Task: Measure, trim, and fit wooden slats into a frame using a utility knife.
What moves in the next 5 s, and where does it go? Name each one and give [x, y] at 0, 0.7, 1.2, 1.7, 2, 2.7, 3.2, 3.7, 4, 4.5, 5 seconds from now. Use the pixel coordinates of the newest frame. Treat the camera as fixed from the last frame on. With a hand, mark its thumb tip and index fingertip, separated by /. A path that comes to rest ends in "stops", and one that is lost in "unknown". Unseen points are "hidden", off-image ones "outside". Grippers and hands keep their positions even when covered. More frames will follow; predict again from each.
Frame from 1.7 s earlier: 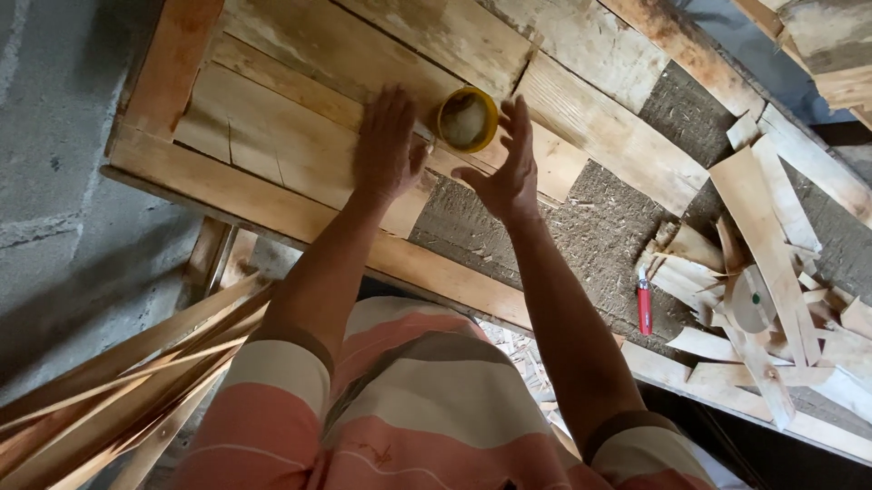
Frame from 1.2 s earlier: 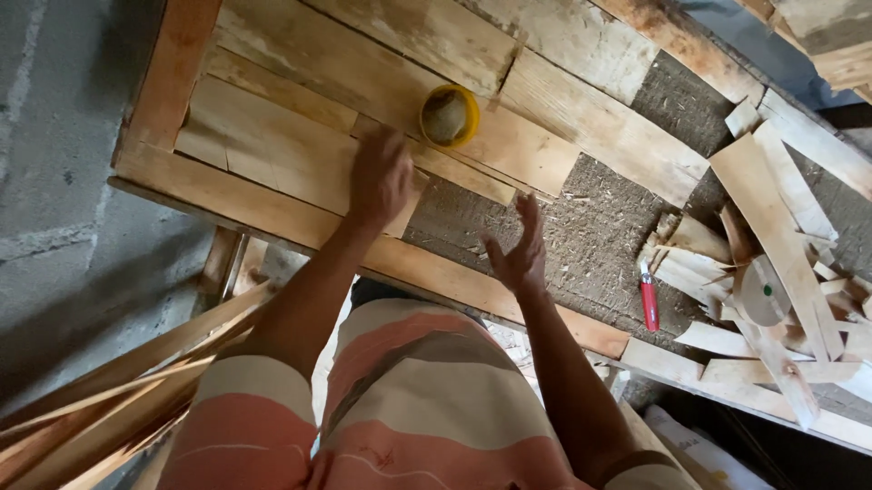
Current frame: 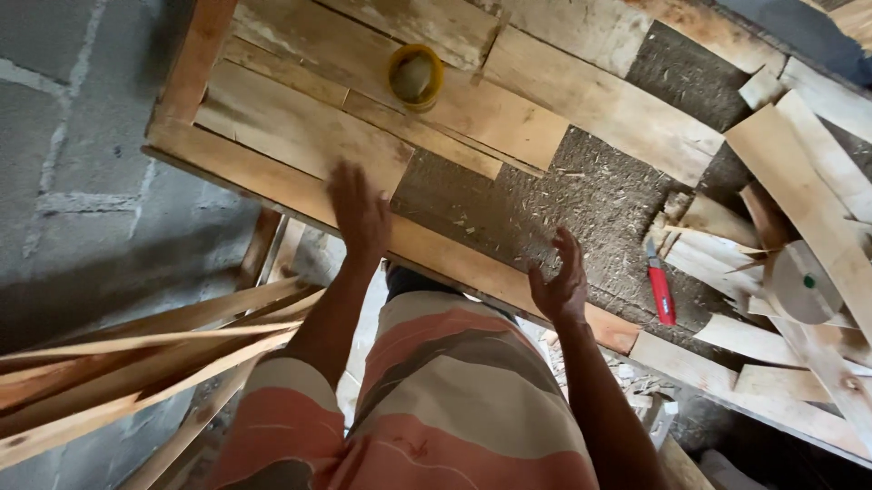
long pale veneer slat: [813, 211] [813, 211] [813, 211] [813, 211] [813, 211] [813, 211] [801, 220] outside outside outside outside
left hand: [385, 188]/[359, 160] [378, 193]/[350, 169] [393, 199]/[354, 162] [399, 218]/[366, 175] [464, 237]/[442, 197] [569, 265]/[559, 220] [572, 273]/[559, 223] stops
right hand: [531, 264]/[562, 227] [507, 281]/[530, 256] [470, 319]/[486, 301] [569, 350]/[592, 345] [687, 355]/[717, 355] [764, 347]/[818, 326] [824, 338]/[863, 317] outside outside outside outside

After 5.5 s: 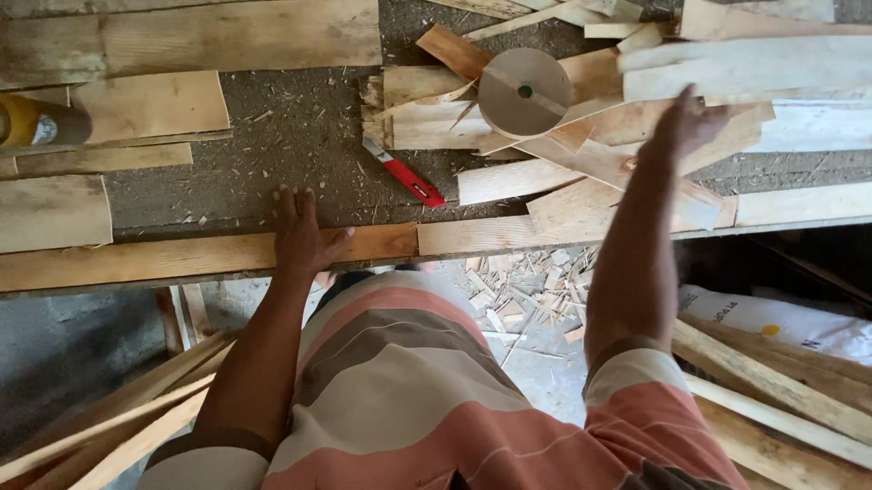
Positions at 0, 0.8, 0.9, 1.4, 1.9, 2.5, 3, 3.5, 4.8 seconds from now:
red utility knife: [407, 176] [407, 176] [407, 176] [407, 176] [386, 166] [615, 217] [662, 207] [696, 136] [722, 144]
roll of brown paper tape: [525, 93] outside outside outside [463, 26] [463, 26] [463, 26] hidden hidden
long pale veneer slat: [749, 68] [699, 77] stops
bunch of veneer scraps: [579, 161] [579, 161] [579, 161] [579, 161] [579, 161] [579, 161] [588, 158] [604, 90] [580, 71]
wide orange-brown veneer sheet: [594, 82] [594, 82] [594, 82] [594, 82] [594, 82] [594, 82] [594, 82] [594, 82] [721, 98]
left hand: [350, 232]/[305, 189] [352, 235]/[303, 190] [353, 238]/[302, 191] [351, 236]/[301, 191] [336, 214]/[309, 194] [401, 198]/[399, 201] [475, 187]/[472, 176] [491, 74]/[490, 69] [422, 79]/[456, 79]
right hand: [680, 92]/[728, 93] [478, 53]/outside [466, 7]/outside [455, 13]/outside [385, 188]/[395, 153] [571, 202]/[584, 194] [657, 187]/[696, 208] [708, 97]/[706, 105] [786, 90]/[765, 107]

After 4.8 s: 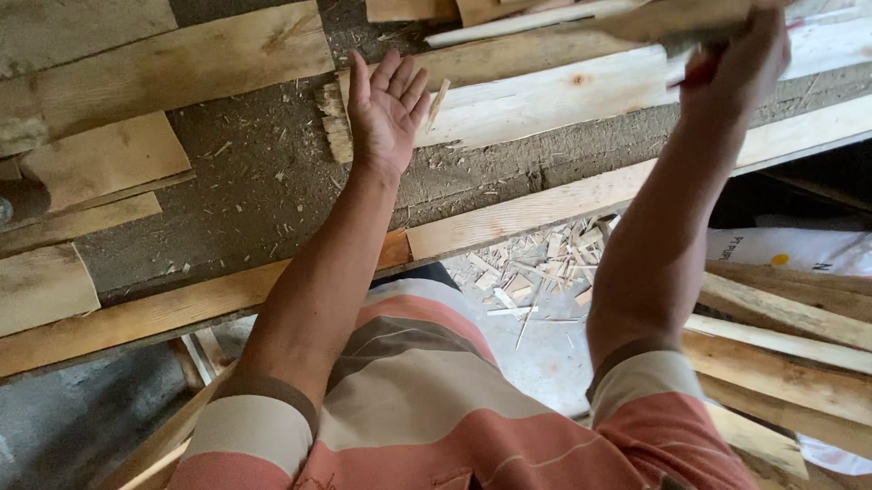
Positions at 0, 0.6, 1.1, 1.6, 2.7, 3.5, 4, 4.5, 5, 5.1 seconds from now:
red utility knife: [698, 71] [759, 220] [616, 140] [551, 71] [377, 159] [351, 153] [351, 155] [348, 152] [354, 140] [332, 136]
wide orange-brown veneer sheet: [688, 19] [713, 122] [472, 147] [319, 150] [225, 180] [204, 194] [198, 194] [197, 198] [181, 198] [181, 198]
left hand: [353, 60]/[398, 51] [383, 129]/[393, 164] [348, 125]/[332, 100] [216, 224]/[195, 208] [119, 313]/[96, 303] [134, 309]/[112, 293] [138, 306]/[118, 286] stops
right hand: outside/[740, 21] [735, 201]/[747, 197] [594, 161]/[594, 143] [523, 69]/[521, 63] [364, 163]/[365, 149] [344, 156]/[339, 143] [340, 157]/[339, 143] [337, 153]/[338, 142] [345, 155]/[350, 130] [325, 143]/[335, 121]

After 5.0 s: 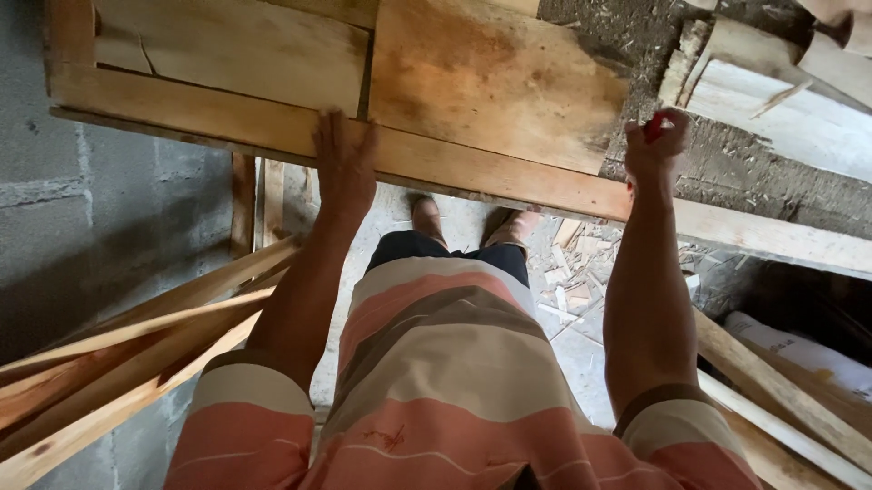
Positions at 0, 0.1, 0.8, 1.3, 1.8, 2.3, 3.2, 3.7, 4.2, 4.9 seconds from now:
red utility knife: [654, 129] [660, 116] [422, 63] [415, 59] [414, 57] [417, 58] [426, 53] [433, 50] outside outside
wide orange-brown veneer sheet: [496, 79] [496, 79] [490, 89] [487, 91] [488, 88] [490, 87] [494, 80] [484, 86] [543, 25] [553, 65]
left hand: [364, 152]/[374, 117] [366, 151]/[373, 120] [367, 150]/[367, 127] [374, 157]/[370, 132] [373, 163]/[368, 135] [373, 158]/[369, 137] [374, 157]/[372, 137] [406, 141]/[354, 118] [499, 44]/[502, 36] [530, 4]/outside
right hand: [626, 135]/[646, 117] [636, 116]/[667, 105] [427, 53]/[415, 50] [423, 53]/[405, 44] [422, 49]/[408, 42] [423, 49]/[408, 45] [418, 55]/[413, 47] [445, 53]/[435, 36] outside outside

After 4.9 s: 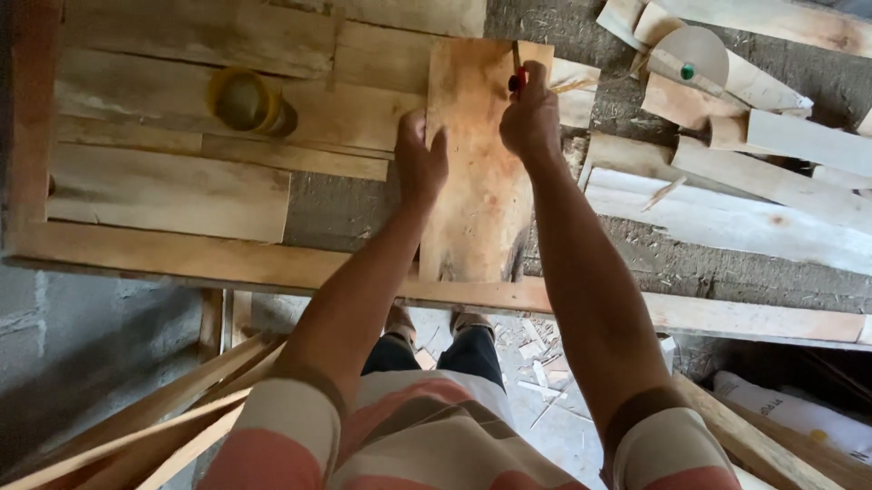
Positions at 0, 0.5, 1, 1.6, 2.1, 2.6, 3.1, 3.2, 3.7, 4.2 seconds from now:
red utility knife: [518, 78] [506, 73] [504, 79] [507, 90] [505, 102] [508, 128] [506, 145] [505, 147] [505, 165] [504, 181]
left hand: [444, 126]/[426, 109] [482, 269]/[487, 200] stops
right hand: [524, 104]/[526, 65] [513, 98]/[513, 58] [507, 105]/[510, 66] [515, 113]/[510, 79] [515, 121]/[509, 90] [518, 153]/[514, 116] [516, 169]/[511, 133] [517, 173]/[513, 135] [513, 184]/[513, 155] [512, 196]/[511, 169]

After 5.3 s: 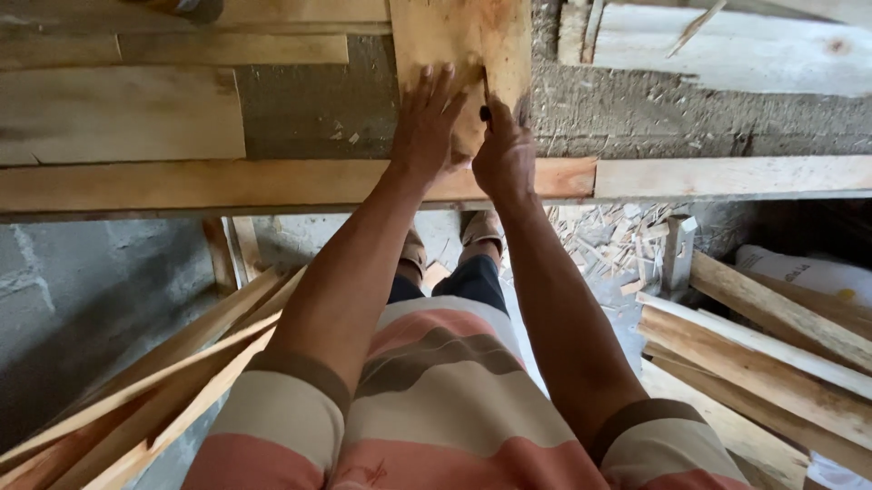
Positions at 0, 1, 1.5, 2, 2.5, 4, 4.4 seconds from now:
red utility knife: [486, 109] [491, 172] [491, 187] [484, 192] [483, 201] [536, 92] [545, 79]
left hand: [471, 164]/[466, 84] [437, 109]/[471, 77] [476, 163]/[471, 77] [468, 158]/[483, 83] stops
right hand: [497, 123]/[490, 98] [490, 204]/[496, 161] [485, 211]/[497, 174] [482, 216]/[492, 180] [484, 228]/[489, 191] [518, 100]/[533, 105] [523, 89]/[529, 100]

